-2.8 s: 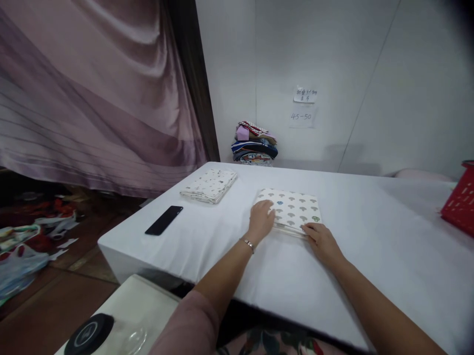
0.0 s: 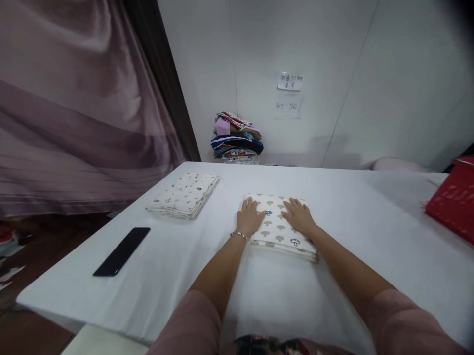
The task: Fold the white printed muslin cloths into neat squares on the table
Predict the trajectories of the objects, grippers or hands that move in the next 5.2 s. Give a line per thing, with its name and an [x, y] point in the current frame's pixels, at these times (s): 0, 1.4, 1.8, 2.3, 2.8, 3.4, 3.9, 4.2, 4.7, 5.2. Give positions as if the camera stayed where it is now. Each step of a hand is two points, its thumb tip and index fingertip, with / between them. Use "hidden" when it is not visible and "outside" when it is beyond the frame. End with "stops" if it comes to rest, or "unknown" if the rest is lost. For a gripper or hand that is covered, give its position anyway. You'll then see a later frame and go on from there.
white mushroom-print muslin cloth: [278, 224] [278, 219] [277, 220] [277, 221] [277, 221] [275, 220] [323, 246] [302, 249] [296, 244] [295, 239]
left hand: [265, 211]/[258, 202] [269, 242]/[271, 235] [268, 249]/[271, 241] [251, 247]/[264, 237] [256, 250]/[267, 235] [259, 243]/[265, 221] [285, 238]/[279, 203] [273, 224]/[269, 215] [270, 217]/[269, 209] [268, 212]/[268, 203]
right hand: [285, 212]/[285, 203] [295, 246]/[289, 240] [297, 252]/[289, 244] [313, 257]/[293, 244] [315, 250]/[293, 238] [324, 228]/[298, 218] [349, 188]/[346, 160] [311, 204]/[308, 194] [302, 201]/[301, 195] [300, 199]/[300, 189]

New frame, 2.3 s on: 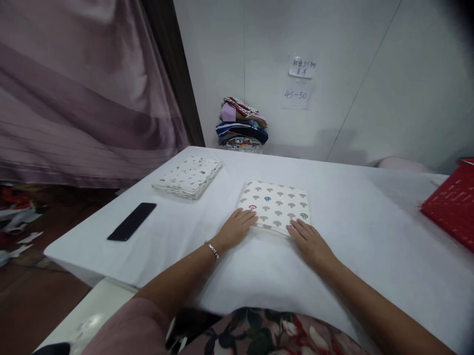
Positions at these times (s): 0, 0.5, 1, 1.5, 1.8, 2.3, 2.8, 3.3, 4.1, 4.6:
white mushroom-print muslin cloth: [274, 206] [274, 206] [272, 204] [312, 226] [294, 233] [289, 229] [289, 224] [287, 223] [285, 221] [284, 222]
left hand: [248, 227]/[260, 220] [251, 230]/[263, 218] [255, 224]/[262, 204] [278, 216]/[276, 186] [270, 208]/[267, 201] [268, 202]/[267, 195] [266, 198]/[267, 190] [269, 196]/[263, 192] [283, 223]/[280, 208] [283, 222]/[279, 207]
right hand: [304, 241]/[287, 228] [306, 235]/[287, 223] [316, 213]/[293, 203] [343, 177]/[344, 150] [308, 193]/[306, 184] [300, 191]/[300, 185] [298, 188]/[299, 180] [295, 188]/[301, 181] [291, 211]/[288, 200] [292, 198]/[293, 188]

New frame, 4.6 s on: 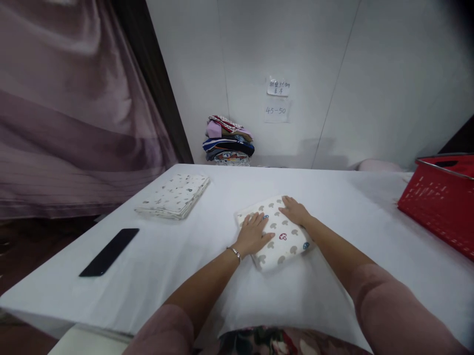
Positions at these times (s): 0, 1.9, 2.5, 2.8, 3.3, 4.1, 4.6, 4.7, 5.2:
white mushroom-print muslin cloth: [275, 233] [295, 230] [292, 231] stops
left hand: [274, 234]/[269, 218] [268, 232]/[261, 222] [267, 208]/[263, 207] [269, 205]/[264, 207] [269, 204]/[264, 204] [276, 209]/[269, 198] [278, 220]/[272, 209] [277, 220]/[272, 209] [270, 214]/[258, 206]
right hand: [281, 207]/[281, 197] [310, 222]/[316, 212] [316, 236]/[320, 227] [316, 237]/[320, 228] [316, 237]/[319, 227] [316, 237]/[318, 226] [302, 226]/[304, 210] [291, 224]/[293, 212] [309, 223]/[317, 214]

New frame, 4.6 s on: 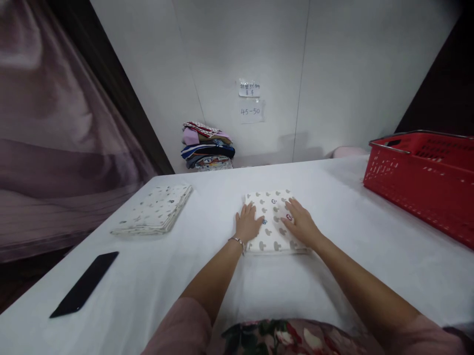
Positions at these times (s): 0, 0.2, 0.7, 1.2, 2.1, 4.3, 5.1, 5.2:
white mushroom-print muslin cloth: [274, 223] [272, 223] [274, 222] [276, 224] [292, 234] [254, 220] [264, 231] [264, 232]
left hand: [262, 217]/[256, 207] [262, 217]/[256, 208] [254, 213]/[243, 207] [256, 212]/[255, 216] [283, 217]/[277, 218] [245, 214]/[239, 203] [244, 238]/[230, 229] [247, 242]/[232, 230]
right hand: [283, 218]/[284, 203] [274, 219]/[275, 207] [291, 215]/[298, 205] [291, 215]/[302, 206] [288, 223]/[278, 206] unknown

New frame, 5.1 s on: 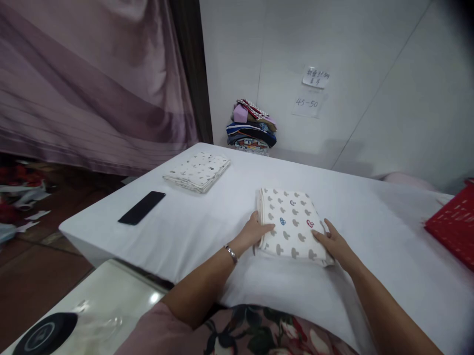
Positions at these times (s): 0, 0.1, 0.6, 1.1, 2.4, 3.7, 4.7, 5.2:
left hand: [273, 224]/[258, 211] [274, 229]/[259, 212] [280, 239]/[270, 227] [276, 249]/[270, 234] [281, 263]/[279, 267] [270, 206]/[267, 209] [266, 206]/[262, 213] [269, 214]/[265, 220]
right hand: [313, 228]/[325, 219] [314, 231]/[324, 219] [322, 237]/[322, 225] [285, 266]/[281, 245] [289, 266]/[281, 254] [288, 265]/[279, 254] [291, 260]/[283, 245] [275, 232]/[277, 238]

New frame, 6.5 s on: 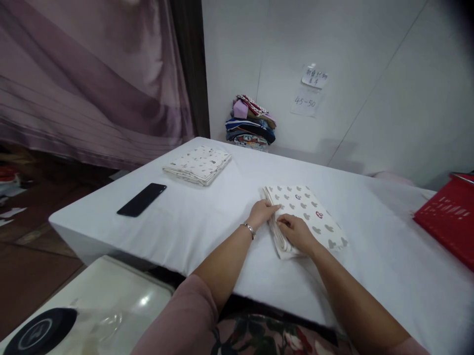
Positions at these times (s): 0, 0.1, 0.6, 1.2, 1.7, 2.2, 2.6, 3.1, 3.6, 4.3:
white mushroom-print muslin cloth: [302, 217] [302, 217] [294, 223] [294, 222] [293, 222] [293, 222] [300, 218] [294, 221] [299, 219] [318, 213]
right hand: [280, 222]/[278, 226] [282, 220]/[278, 224] [270, 192]/[271, 195] [267, 191]/[266, 193] [268, 189]/[265, 189] [267, 190]/[265, 183] [274, 202]/[268, 198] [299, 211]/[298, 202] [317, 213]/[322, 209] [338, 216]/[334, 214]

